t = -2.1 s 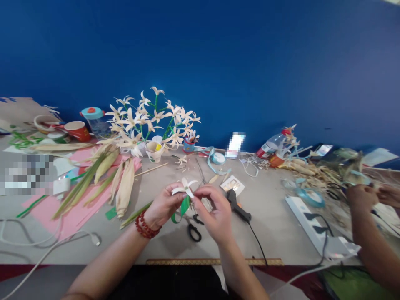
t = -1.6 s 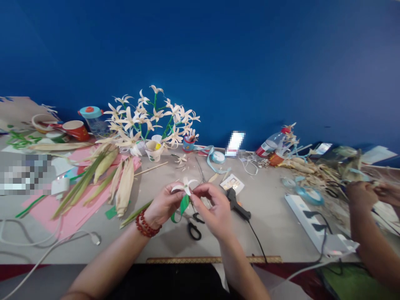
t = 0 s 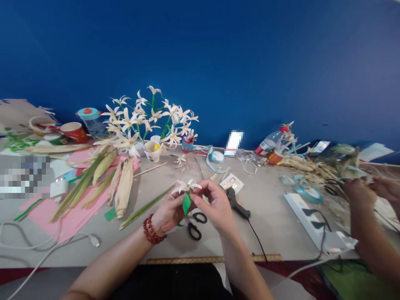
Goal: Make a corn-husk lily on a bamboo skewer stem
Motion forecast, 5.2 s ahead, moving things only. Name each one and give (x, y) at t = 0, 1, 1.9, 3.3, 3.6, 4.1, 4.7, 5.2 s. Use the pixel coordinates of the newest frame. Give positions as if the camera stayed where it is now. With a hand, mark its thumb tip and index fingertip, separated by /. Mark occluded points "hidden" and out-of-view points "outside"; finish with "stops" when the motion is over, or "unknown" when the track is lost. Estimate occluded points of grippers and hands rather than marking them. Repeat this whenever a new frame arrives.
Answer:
black hot glue gun: (234, 202) (234, 202) (233, 200) (210, 214) stops
right hand: (193, 194)/(197, 195) (195, 197)/(194, 196) (238, 208)/(234, 197) (207, 223)/(205, 212) (206, 221)/(205, 212) (206, 219)/(206, 216) (206, 218)/(207, 217) (205, 218)/(207, 219)

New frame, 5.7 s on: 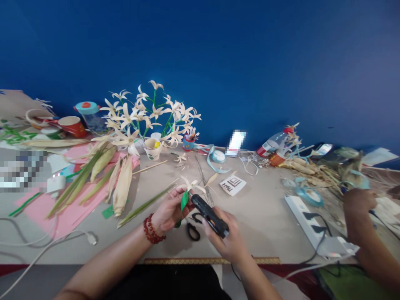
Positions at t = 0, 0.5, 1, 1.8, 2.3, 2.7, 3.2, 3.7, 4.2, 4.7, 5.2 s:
white corn-husk lily with green-taped stem: (188, 187) (188, 187) (188, 186) (186, 186) (186, 189) (191, 189) (193, 192) (194, 193) (193, 191) (191, 189) (191, 188)
black hot glue gun: (210, 217) (210, 217) (253, 198) (237, 205) stops
left hand: (188, 193)/(186, 194) (190, 194)/(185, 195) (189, 192)/(184, 194) (187, 191)/(183, 196) (188, 196)/(185, 201) (187, 195)/(189, 194) (194, 200)/(190, 196) (195, 201)/(192, 197) (194, 200)/(192, 196) (190, 195)/(190, 195) (190, 195)/(190, 195)
right hand: (206, 221)/(208, 223) (205, 224)/(205, 222) (243, 203)/(244, 200) (203, 211)/(198, 208) (188, 204)/(188, 209) (193, 202)/(194, 210) (200, 202)/(199, 202) (198, 199)/(199, 203) (196, 198)/(198, 200) (196, 196)/(196, 199) (196, 194)/(195, 197)

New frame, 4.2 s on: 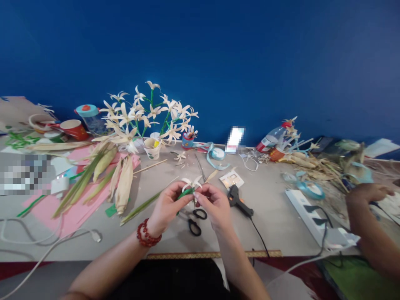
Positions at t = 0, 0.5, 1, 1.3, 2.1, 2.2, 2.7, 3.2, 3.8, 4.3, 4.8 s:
white corn-husk lily with green-taped stem: (192, 187) (190, 185) (190, 184) (189, 184) (188, 183) (188, 183) (188, 185) (187, 185) stops
left hand: (193, 195)/(191, 191) (189, 191)/(189, 191) (189, 190)/(189, 190) (187, 190)/(188, 188) (186, 190)/(186, 188) (185, 189)/(185, 187) (188, 189)/(189, 186) (188, 190)/(186, 187) (190, 189)/(186, 188) (188, 189)/(185, 191) (190, 194)/(185, 197)
right hand: (195, 193)/(197, 195) (195, 191)/(196, 194) (195, 189)/(194, 192) (195, 190)/(194, 193) (195, 192)/(191, 193) (195, 192)/(192, 193) (197, 192)/(194, 194) (195, 194)/(193, 198) (194, 195)/(192, 200) (194, 202)/(193, 190) (198, 193)/(193, 195)

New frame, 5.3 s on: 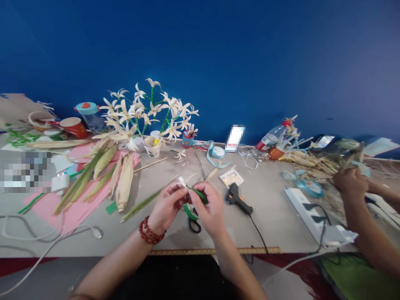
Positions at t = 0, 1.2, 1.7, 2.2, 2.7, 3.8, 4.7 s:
white corn-husk lily with green-taped stem: (186, 185) (186, 184) (186, 185) (184, 185) (184, 187) (185, 194) (184, 194)
left hand: (189, 189)/(186, 191) (187, 189)/(183, 189) (186, 190)/(183, 187) (185, 191)/(180, 188) (185, 192)/(182, 193) (184, 195)/(183, 196) (185, 198)/(183, 196)
right hand: (192, 193)/(192, 195) (192, 193)/(190, 197) (192, 194)/(189, 194) (191, 194)/(189, 194) (191, 195)/(191, 196) (191, 199)/(189, 200) (192, 201)/(191, 204)

